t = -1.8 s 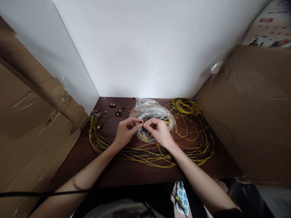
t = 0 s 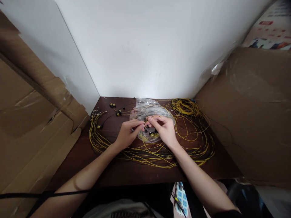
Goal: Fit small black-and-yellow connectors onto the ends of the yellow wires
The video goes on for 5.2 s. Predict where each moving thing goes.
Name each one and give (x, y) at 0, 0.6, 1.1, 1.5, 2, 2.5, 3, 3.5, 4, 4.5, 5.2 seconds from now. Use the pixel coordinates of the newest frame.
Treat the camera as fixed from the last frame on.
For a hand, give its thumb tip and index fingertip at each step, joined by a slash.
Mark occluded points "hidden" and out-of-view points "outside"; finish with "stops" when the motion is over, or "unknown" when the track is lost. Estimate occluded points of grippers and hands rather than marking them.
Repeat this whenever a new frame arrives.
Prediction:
small black connector: (145, 124) (146, 125) (146, 125) (146, 125) (137, 117) (125, 112) (122, 113) (133, 118) (144, 126) (144, 124) (126, 114)
thin yellow wire: (146, 122) (152, 119) (149, 121) (153, 119) (140, 123) (134, 120) (135, 121) (139, 121) (146, 123) (150, 120) (141, 121)
left hand: (144, 126)/(147, 128) (146, 127)/(148, 128) (145, 127)/(148, 128) (146, 127)/(149, 127) (138, 119)/(140, 117) (127, 111)/(127, 111) (122, 111)/(122, 111) (134, 115)/(136, 121) (145, 128)/(145, 134) (144, 125)/(145, 132) (127, 111)/(130, 117)
right hand: (149, 119)/(146, 122) (160, 112)/(157, 112) (152, 117)/(151, 117) (162, 112)/(160, 112) (142, 126)/(141, 122) (143, 127)/(139, 130) (143, 126)/(142, 131) (146, 124)/(144, 123) (147, 122)/(146, 126) (156, 115)/(153, 117) (158, 124)/(158, 126)

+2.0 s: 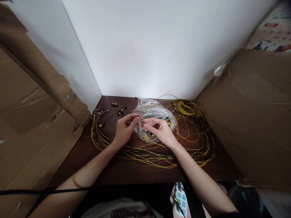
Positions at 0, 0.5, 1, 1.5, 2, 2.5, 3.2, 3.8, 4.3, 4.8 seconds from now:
small black connector: (139, 116) (127, 112) (124, 112) (135, 117) (145, 126) (146, 124) (129, 113) (123, 112) stops
thin yellow wire: (141, 123) (136, 120) (136, 121) (141, 121) (148, 123) (152, 119) (142, 121) (147, 126) (145, 117) (145, 116)
left hand: (140, 119)/(141, 117) (130, 111)/(129, 111) (124, 110)/(124, 110) (136, 114)/(137, 120) (146, 127)/(146, 134) (146, 124)/(146, 131) (130, 111)/(132, 117) (123, 107)/(126, 112) stops
right hand: (144, 126)/(143, 121) (145, 127)/(140, 129) (145, 126)/(144, 131) (147, 124)/(146, 122) (149, 122)/(147, 125) (158, 115)/(155, 117) (160, 124)/(160, 126) (181, 107)/(180, 111) (169, 114)/(168, 115) (168, 116)/(167, 115)

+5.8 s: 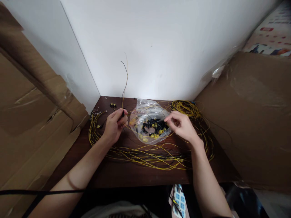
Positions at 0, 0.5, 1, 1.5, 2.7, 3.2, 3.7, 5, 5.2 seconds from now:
small black connector: (123, 114) (123, 114) (123, 114) (121, 113) (144, 125) (145, 125) (145, 125) (134, 116) (128, 114)
thin yellow wire: (143, 117) (144, 118) (144, 117) (143, 119) (148, 124) (152, 121) (159, 127) (159, 123) (155, 117)
left hand: (124, 110)/(127, 114) (124, 109)/(127, 115) (124, 110)/(127, 114) (123, 109)/(125, 114) (146, 126)/(147, 133) (146, 125)/(146, 134) (146, 126)/(145, 134) (135, 116)/(135, 122) (129, 112)/(130, 118)
right hand: (169, 122)/(165, 123) (164, 122)/(165, 126) (168, 115)/(170, 116) (162, 121)/(162, 124) (150, 126)/(147, 125) (156, 118)/(154, 116) (165, 113)/(163, 111) (170, 112)/(168, 108) (177, 109)/(175, 112)

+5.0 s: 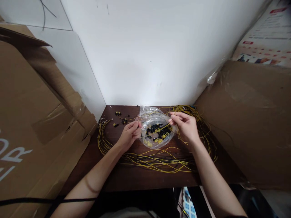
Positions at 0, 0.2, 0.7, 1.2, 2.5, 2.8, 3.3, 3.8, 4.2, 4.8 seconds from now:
small black connector: (139, 123) (133, 121) (142, 124) (140, 122) (128, 117) (125, 118) (122, 118) stops
thin yellow wire: (161, 128) (158, 122) (144, 124) (164, 113) (153, 108) (152, 112) (150, 112) (150, 113) (149, 113) (146, 112)
left hand: (140, 123)/(140, 128) (135, 119)/(135, 124) (144, 125)/(145, 128) (141, 124)/(142, 125) (127, 117)/(131, 120) (126, 117)/(127, 123) (123, 118)/(121, 125) (123, 118)/(121, 125) (124, 117)/(122, 126) (122, 116)/(122, 123)
right hand: (171, 117)/(169, 114) (178, 114)/(176, 117) (149, 125)/(143, 124) (193, 105)/(189, 104) (179, 110)/(178, 110) (183, 109)/(181, 109) (181, 110)/(180, 111) (181, 110)/(179, 111) (177, 112)/(175, 112) (172, 116)/(170, 116)

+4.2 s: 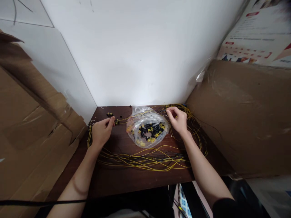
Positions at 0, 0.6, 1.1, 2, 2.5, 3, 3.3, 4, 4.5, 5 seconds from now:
small black connector: (114, 118) (113, 117) (110, 117) (140, 129) (140, 132) stops
thin yellow wire: (141, 113) (138, 112) (131, 111) (132, 118) (126, 123) (126, 126) stops
left hand: (115, 118)/(114, 127) (113, 117)/(114, 124) (111, 115)/(113, 118) (138, 132)/(142, 130) (140, 133)/(141, 132) stops
right hand: (168, 111)/(167, 111) (164, 115)/(162, 115) (155, 123)/(154, 123) (145, 131)/(142, 131) (143, 133)/(141, 132) stops

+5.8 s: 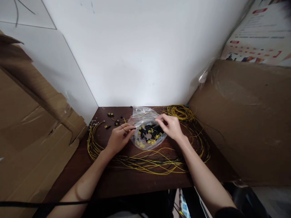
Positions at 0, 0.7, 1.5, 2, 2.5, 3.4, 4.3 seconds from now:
small black connector: (135, 128) (134, 128) (135, 128) (135, 128) (133, 128) (130, 122) (122, 120)
thin yellow wire: (145, 123) (149, 120) (150, 119) (151, 119) (155, 116) (158, 114) (154, 113)
left hand: (134, 131)/(136, 129) (133, 131)/(134, 129) (136, 134)/(136, 127) (133, 131)/(135, 128) (132, 130)/(134, 127) (129, 125)/(131, 124) (120, 121)/(122, 120)
right hand: (157, 121)/(156, 121) (166, 114)/(166, 114) (167, 113)/(167, 115) (168, 112)/(167, 114) (181, 108)/(180, 109) (190, 107)/(189, 108) (189, 108)/(189, 108)

